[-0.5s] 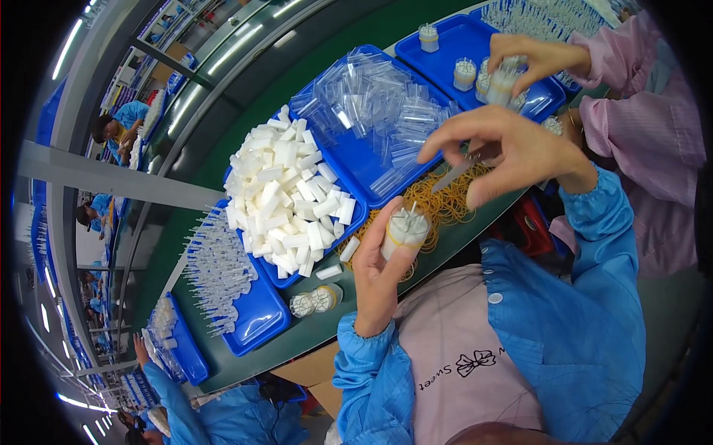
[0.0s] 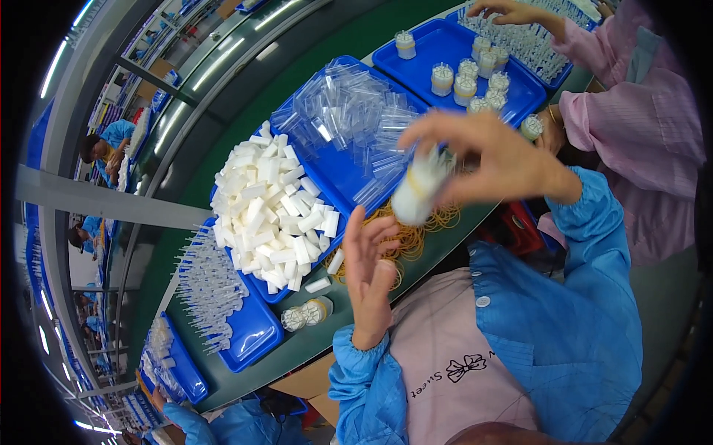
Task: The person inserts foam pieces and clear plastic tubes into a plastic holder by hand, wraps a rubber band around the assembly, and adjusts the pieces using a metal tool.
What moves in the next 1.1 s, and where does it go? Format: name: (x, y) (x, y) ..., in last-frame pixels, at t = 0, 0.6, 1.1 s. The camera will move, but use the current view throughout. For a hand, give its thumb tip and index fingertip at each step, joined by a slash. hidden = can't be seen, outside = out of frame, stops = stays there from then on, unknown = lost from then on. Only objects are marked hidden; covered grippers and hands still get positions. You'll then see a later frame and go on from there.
white foam and tube assembly with rubber band: (421, 187) (435, 31) (438, 35)
metal tweezers: (427, 67) (419, 14) (425, 10)
left hand: (391, 259)/(362, 207) (381, 257)/(378, 228) (376, 262)/(376, 241)
right hand: (438, 193)/(409, 147) (413, 22)/(422, 9) (422, 18)/(431, 6)

